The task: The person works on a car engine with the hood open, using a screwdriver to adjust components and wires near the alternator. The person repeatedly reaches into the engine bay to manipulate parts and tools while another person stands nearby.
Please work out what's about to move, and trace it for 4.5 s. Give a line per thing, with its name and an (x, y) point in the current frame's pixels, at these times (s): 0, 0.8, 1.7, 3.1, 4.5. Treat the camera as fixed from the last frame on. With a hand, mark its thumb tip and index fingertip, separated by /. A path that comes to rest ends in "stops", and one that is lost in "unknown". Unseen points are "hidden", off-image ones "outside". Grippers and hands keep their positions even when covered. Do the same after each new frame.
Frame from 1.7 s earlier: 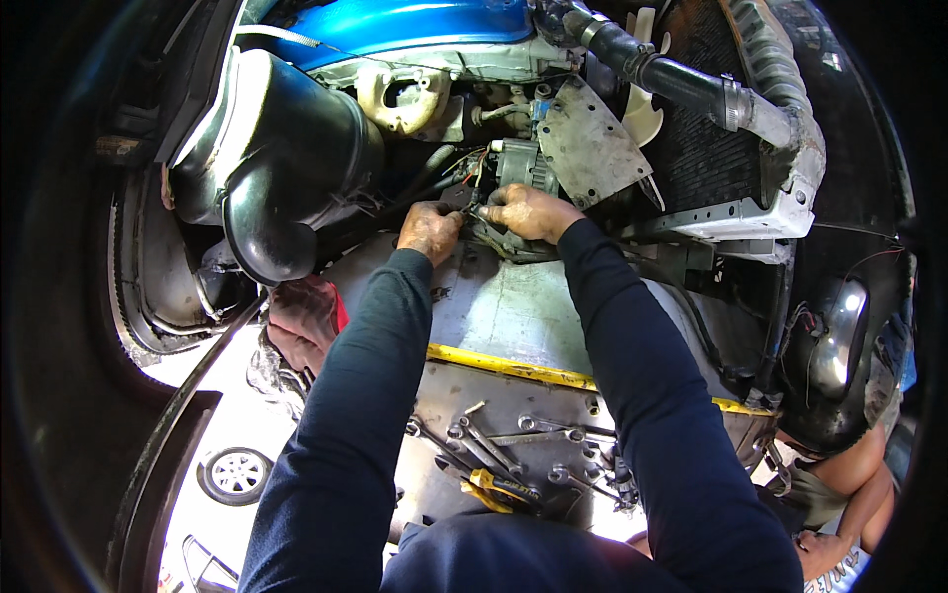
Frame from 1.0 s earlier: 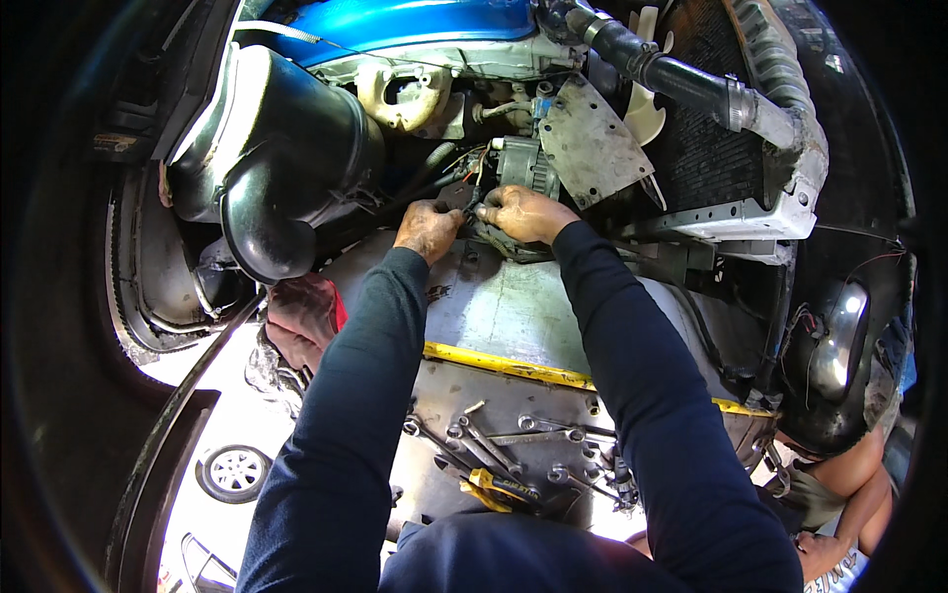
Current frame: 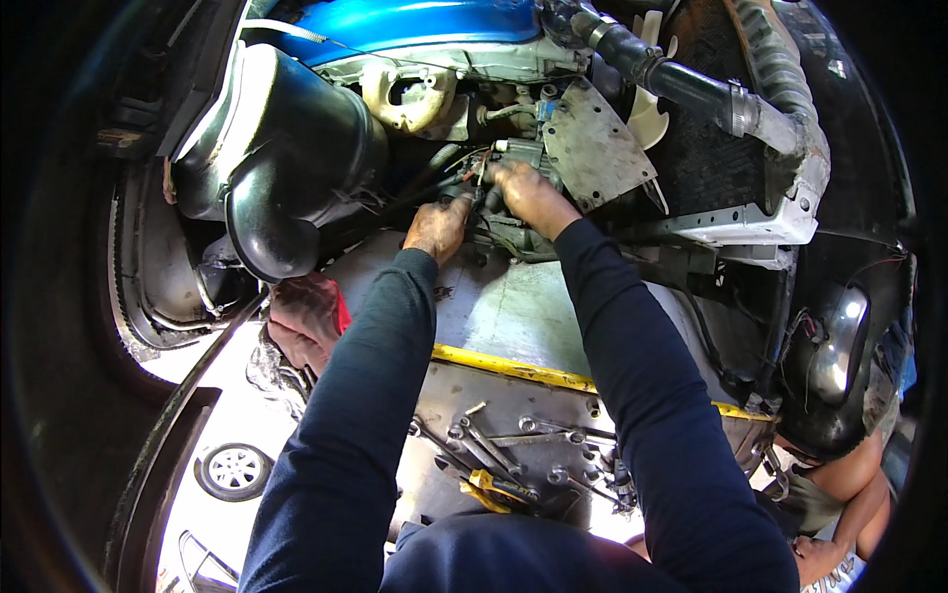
roll of black electrical tape: (459, 194) (493, 186) (491, 183) (451, 178) (457, 191)
left hand: (467, 206)/(451, 218) (459, 200)/(455, 206) (463, 198)/(453, 202) (471, 198)/(464, 203) (477, 188)/(463, 204)
right hand: (480, 182)/(482, 177) (483, 199)/(480, 193) (485, 198)/(480, 193) (486, 175)/(482, 182) (481, 198)/(494, 201)

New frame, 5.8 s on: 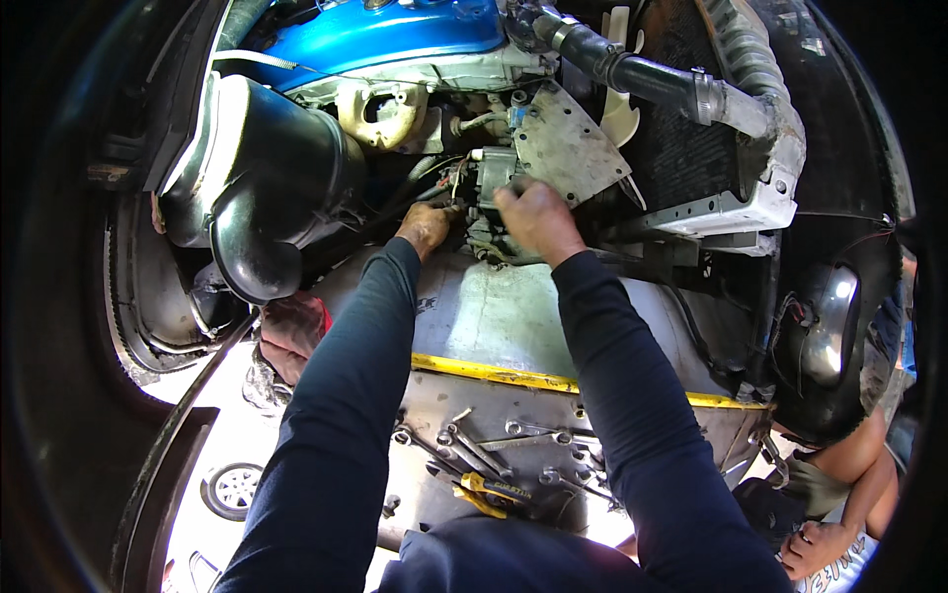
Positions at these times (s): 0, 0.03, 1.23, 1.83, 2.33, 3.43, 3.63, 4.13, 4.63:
roll of black electrical tape: (520, 185) (513, 189) hidden hidden (439, 202) (473, 200) (477, 200) hidden hidden
left hand: (459, 206)/(455, 211) (458, 204)/(459, 211) (456, 194)/(467, 201) (458, 196)/(443, 204) (452, 212)/(445, 221) (457, 204)/(454, 196) (450, 200)/(438, 194) (440, 207)/(435, 214) (449, 210)/(461, 212)
right hand: (499, 190)/(512, 198) (491, 197)/(504, 202) (464, 228)/(474, 229) (468, 237)/(478, 235) (472, 214)/(498, 204) (473, 218)/(475, 203) (469, 217)/(475, 208) (481, 206)/(498, 195) (483, 210)/(475, 209)

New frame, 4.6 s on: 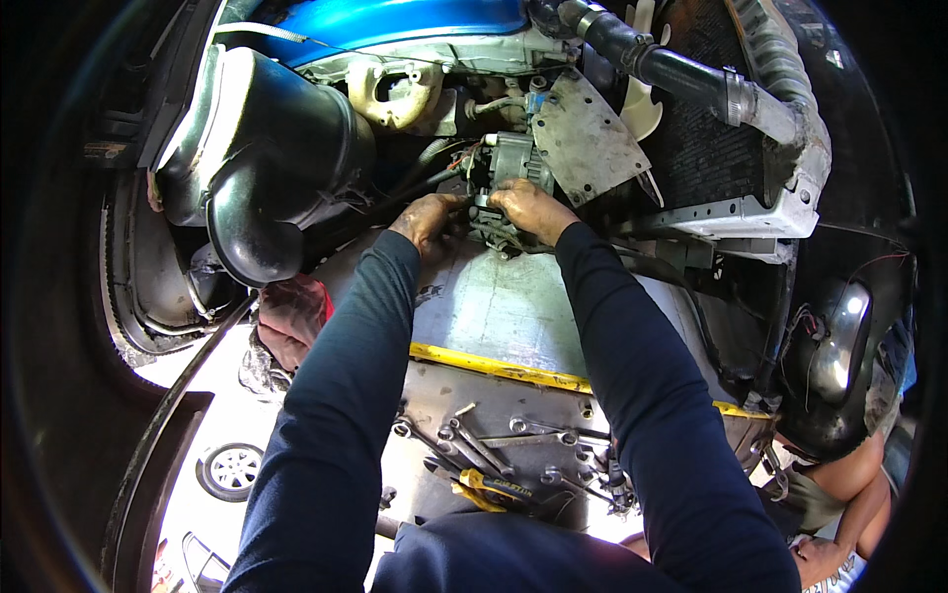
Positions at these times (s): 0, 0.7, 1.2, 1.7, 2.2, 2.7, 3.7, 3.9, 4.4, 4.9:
left hand: (459, 200)/(472, 202) (458, 191)/(474, 196) (464, 217)/(448, 219) (461, 192)/(471, 203) (466, 213)/(460, 214) (458, 196)/(456, 207) (465, 201)/(453, 205) (469, 195)/(461, 202) (463, 194)/(453, 200) (468, 170)/(453, 202)
right hand: (495, 202)/(487, 200) (484, 175)/(480, 172) (475, 199)/(489, 199) (475, 201)/(476, 192) (464, 185)/(472, 191) (476, 204)/(483, 204) (481, 182)/(495, 191) (469, 158)/(461, 171) (484, 191)/(492, 194) (477, 172)/(465, 171)

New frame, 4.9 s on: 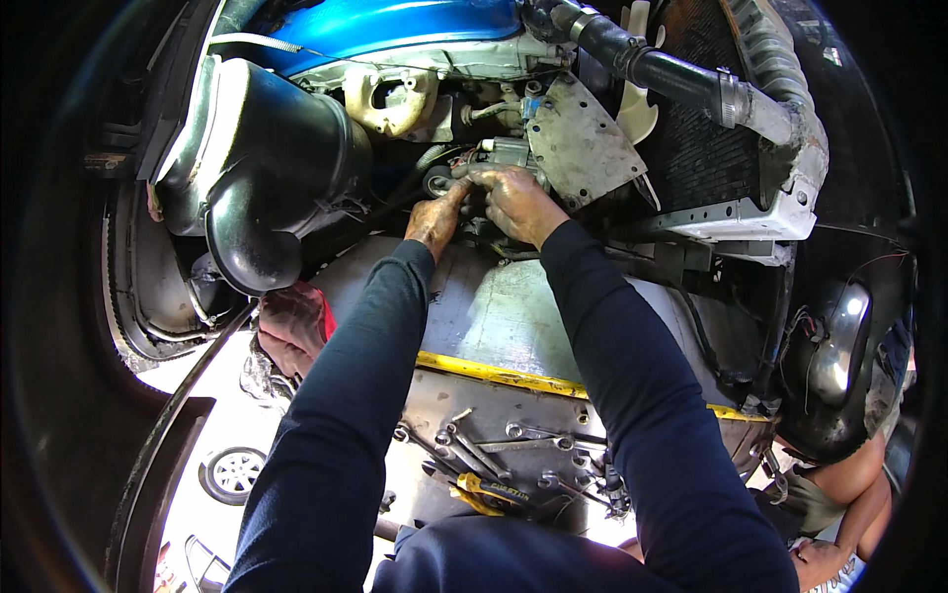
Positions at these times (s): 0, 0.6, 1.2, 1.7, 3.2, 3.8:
roll of black electrical tape: (438, 181) (448, 192) (493, 188) (488, 206) (519, 189) (529, 184)
left hand: (464, 176)/(451, 207) (460, 197)/(444, 213) (462, 191)/(452, 200) (474, 197)/(456, 199) (482, 182)/(476, 193) (479, 190)/(461, 194)
right hand: (474, 177)/(462, 176) (481, 197)/(500, 194) (483, 200)/(478, 197) (481, 219)/(493, 196) (496, 202)/(522, 185) (511, 204)/(530, 178)

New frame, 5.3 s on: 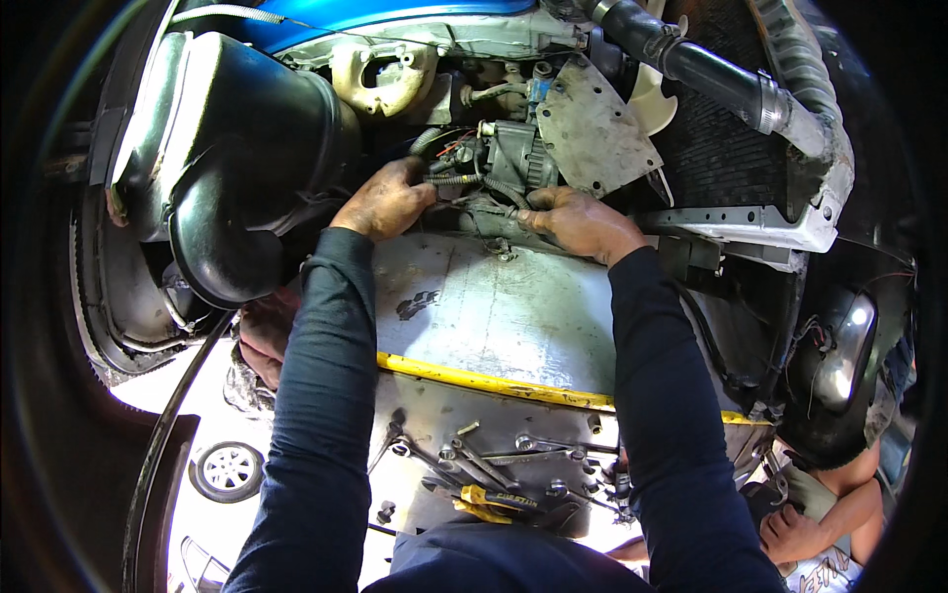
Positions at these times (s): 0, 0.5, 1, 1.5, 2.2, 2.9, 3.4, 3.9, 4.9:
black wiring harness: (489, 184) (491, 177) (499, 185) (486, 200) (481, 213) (496, 215) (506, 226) (504, 230) (490, 231)
left hand: (429, 198)/(427, 179) (450, 177)/(446, 165) (453, 180)/(451, 160) (429, 193)/(440, 165) (427, 213)/(416, 212) (466, 220)/(468, 205) (470, 229)/(472, 217) stops
right hand: (517, 217)/(533, 204) (520, 209)/(534, 200) (529, 214)/(541, 213) (527, 223)/(543, 222) (528, 233)/(546, 226) (524, 235)/(533, 220) (532, 241)/(547, 229) (451, 502)/(454, 487) (507, 225)/(515, 222)

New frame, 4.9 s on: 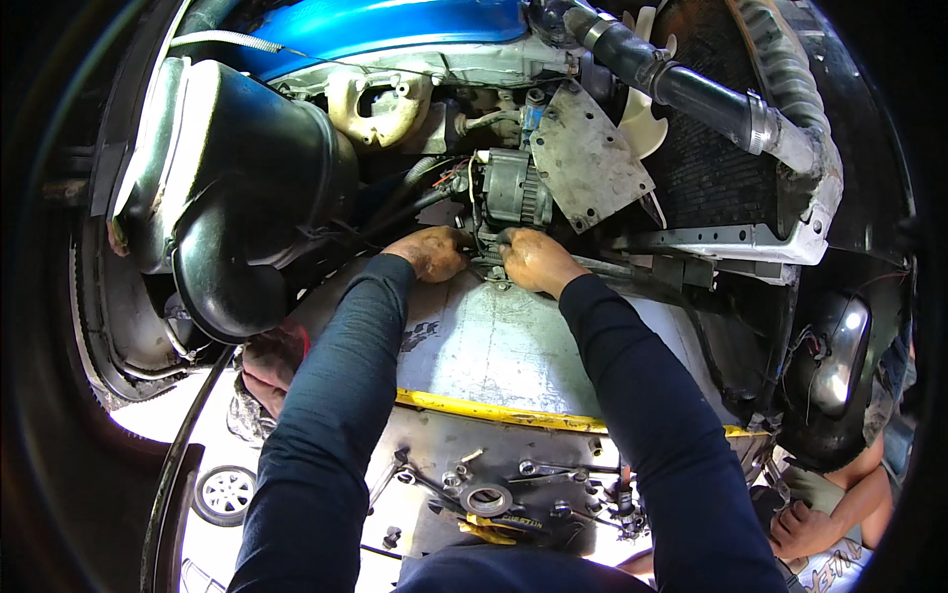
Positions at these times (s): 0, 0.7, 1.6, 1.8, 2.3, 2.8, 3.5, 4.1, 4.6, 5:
yellow-handled pliers: (487, 525) (487, 525) (575, 456) (524, 205) (506, 182) (501, 183) (493, 176) stops
black wiring harness: (486, 258) (440, 193) (445, 170) (463, 160) (469, 147) (470, 154) stops
left hand: (463, 257)/(463, 246) (412, 194)/(403, 181) (430, 164)/(432, 153) (450, 153)/(444, 145) (481, 138)/(478, 134) (465, 147)/(460, 145) (468, 151)/(465, 157) (478, 158)/(476, 159) (472, 153)/(471, 154) (482, 150)/(467, 151)
right hand: (503, 252)/(510, 248) (528, 460)/(547, 422) (551, 508)/(557, 473) (505, 241)/(531, 234) (488, 206)/(508, 204) (485, 230)/(511, 204) (488, 198)/(508, 185) (481, 197)/(503, 189) (482, 193)/(503, 181) (481, 187)/(503, 183)

